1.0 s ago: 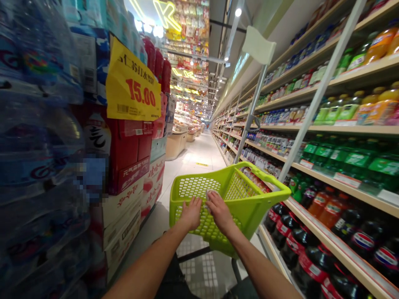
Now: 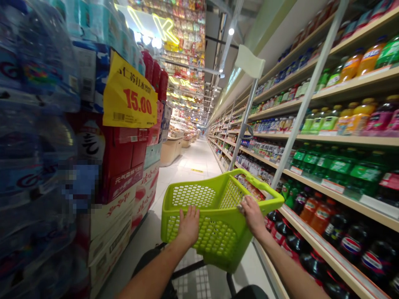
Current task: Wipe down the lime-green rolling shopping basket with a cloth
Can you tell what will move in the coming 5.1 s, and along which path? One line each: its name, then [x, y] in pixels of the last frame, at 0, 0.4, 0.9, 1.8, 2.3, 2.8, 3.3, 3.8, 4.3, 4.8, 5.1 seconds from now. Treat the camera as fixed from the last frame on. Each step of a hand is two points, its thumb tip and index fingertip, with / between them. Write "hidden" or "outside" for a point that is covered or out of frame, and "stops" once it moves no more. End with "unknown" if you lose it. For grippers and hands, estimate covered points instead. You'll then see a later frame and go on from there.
small white cloth: [243, 203] [242, 203] [235, 205] [251, 202] [222, 209] [219, 209] [212, 212] [213, 211] [214, 211] [218, 207] [222, 205]
left hand: [193, 231]/[200, 209] [196, 234]/[203, 210] [195, 235]/[202, 210] [194, 237]/[201, 211] [198, 234]/[203, 210] [198, 236]/[202, 210] [202, 237]/[206, 212] [197, 235]/[201, 210] [198, 236]/[202, 210] [195, 235]/[199, 210] [192, 233]/[196, 209]
right hand: [242, 207]/[237, 203] [245, 207]/[240, 203] [234, 210]/[229, 204] [250, 204]/[248, 198] [227, 211]/[222, 207] [225, 213]/[218, 206] [219, 214]/[213, 207] [219, 215]/[212, 207] [220, 215]/[214, 206] [224, 212]/[219, 203] [228, 212]/[220, 204]

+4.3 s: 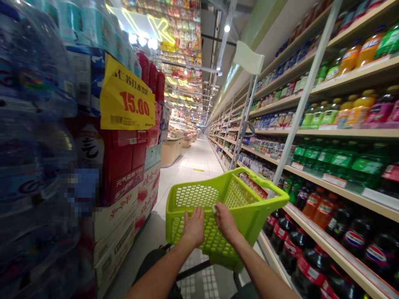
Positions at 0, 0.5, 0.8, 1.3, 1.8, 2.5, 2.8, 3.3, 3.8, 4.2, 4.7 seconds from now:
lime-green shopping basket cart: [223, 213] [220, 211] [221, 211] [223, 209] [224, 204] [223, 204] stops
small white cloth: [215, 209] [219, 205] [223, 203] [219, 207] [208, 204] [207, 212] [206, 216] [207, 217] [216, 213] [214, 220] [219, 220]
left hand: [200, 235]/[203, 210] [197, 234]/[200, 209] [194, 232]/[197, 208] [192, 232]/[194, 210] [196, 237]/[198, 214] [195, 242]/[199, 217] [193, 242]/[197, 217] [192, 237]/[198, 217] [193, 236]/[197, 221] [195, 233]/[197, 219] [205, 231]/[203, 226]
right hand: [221, 213]/[215, 205] [225, 210]/[219, 202] [229, 210]/[221, 203] [226, 211]/[219, 205] [210, 207]/[205, 200] unknown

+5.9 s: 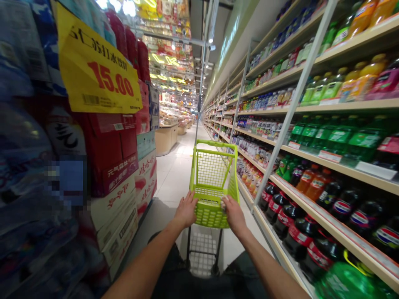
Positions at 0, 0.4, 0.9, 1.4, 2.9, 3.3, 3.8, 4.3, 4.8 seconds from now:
small white cloth: [224, 205] [194, 201] [213, 203] [209, 231] [235, 225] [230, 230] [210, 208] [201, 217] [219, 225]
left hand: [192, 217]/[198, 201] [182, 211]/[188, 193] [192, 214]/[196, 197] [213, 215]/[217, 216] [208, 233]/[210, 225] [209, 230]/[211, 219] [195, 227]/[193, 216] [191, 227]/[189, 216] [204, 228]/[204, 214]
right hand: [225, 206]/[220, 199] [199, 211]/[192, 204] [216, 214]/[208, 206] [209, 237]/[209, 217] [237, 227]/[229, 220] [235, 227]/[226, 221] [211, 219]/[205, 214] [199, 227]/[195, 225] [222, 227]/[215, 222]

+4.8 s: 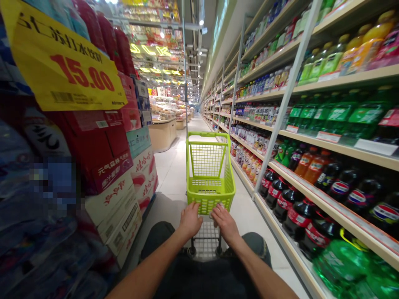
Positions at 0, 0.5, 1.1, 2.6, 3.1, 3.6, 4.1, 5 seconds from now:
small white cloth: [214, 213] [221, 216] [228, 192] [223, 200] [214, 193] [211, 192] [214, 194] [198, 191]
left hand: [198, 218]/[199, 205] [203, 212]/[206, 198] [195, 207]/[200, 192] [219, 197]/[220, 197] [217, 201]/[218, 192] [210, 199]/[213, 192] [211, 198]/[214, 192] [199, 196]/[204, 189]
right hand: [216, 216]/[209, 211] [227, 214]/[220, 207] [230, 197]/[223, 189] [227, 194]/[228, 184] [224, 199]/[223, 190] [219, 200]/[220, 189] [222, 205]/[220, 195] [223, 208]/[220, 196]

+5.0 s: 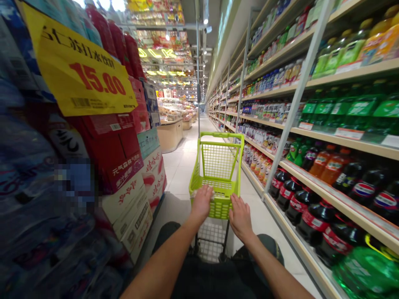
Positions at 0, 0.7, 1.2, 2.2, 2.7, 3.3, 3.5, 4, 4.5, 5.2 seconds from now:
lime-green shopping basket cart: [216, 177] [218, 177] [218, 177] [218, 176] [218, 174] [211, 176] [209, 178] [209, 179] [210, 182] [211, 184]
small white cloth: [208, 191] [229, 196] [224, 195] [205, 193] [237, 201] [229, 195] [206, 181] [211, 177] [187, 166] [201, 174]
left hand: [208, 196]/[213, 189] [228, 202]/[232, 195] [224, 202]/[229, 196] [203, 195]/[207, 195] [240, 208]/[241, 206] [230, 200]/[232, 198] [213, 186]/[216, 184] [213, 183]/[217, 179] [192, 172]/[197, 169] [201, 176]/[205, 175]
right hand: [233, 209]/[230, 196] [240, 212]/[235, 195] [239, 211]/[235, 194] [232, 211]/[233, 196] [246, 199]/[242, 194] [241, 205]/[236, 205] [248, 201]/[244, 205] [244, 200]/[240, 194] [246, 201]/[242, 197] [255, 200]/[249, 199]

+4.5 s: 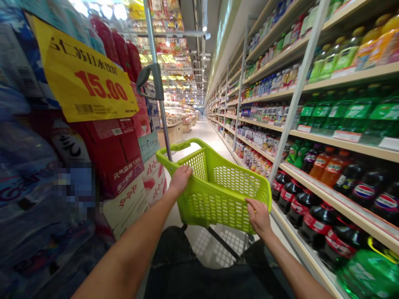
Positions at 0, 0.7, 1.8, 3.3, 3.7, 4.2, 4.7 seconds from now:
small white cloth: [188, 169] [203, 177] [225, 186] [239, 191] [216, 179] [228, 193] [256, 201]
left hand: [194, 175]/[199, 172] [203, 179]/[207, 178] [223, 189]/[228, 186] [239, 196]/[242, 192] [219, 185]/[222, 180] [220, 197]/[218, 182] [221, 196]/[217, 181]
right hand: [248, 204]/[244, 200] [257, 203]/[251, 202] [264, 206]/[261, 196] [265, 209]/[263, 198] [265, 209]/[262, 199] [227, 194]/[226, 186] [262, 206]/[255, 193]

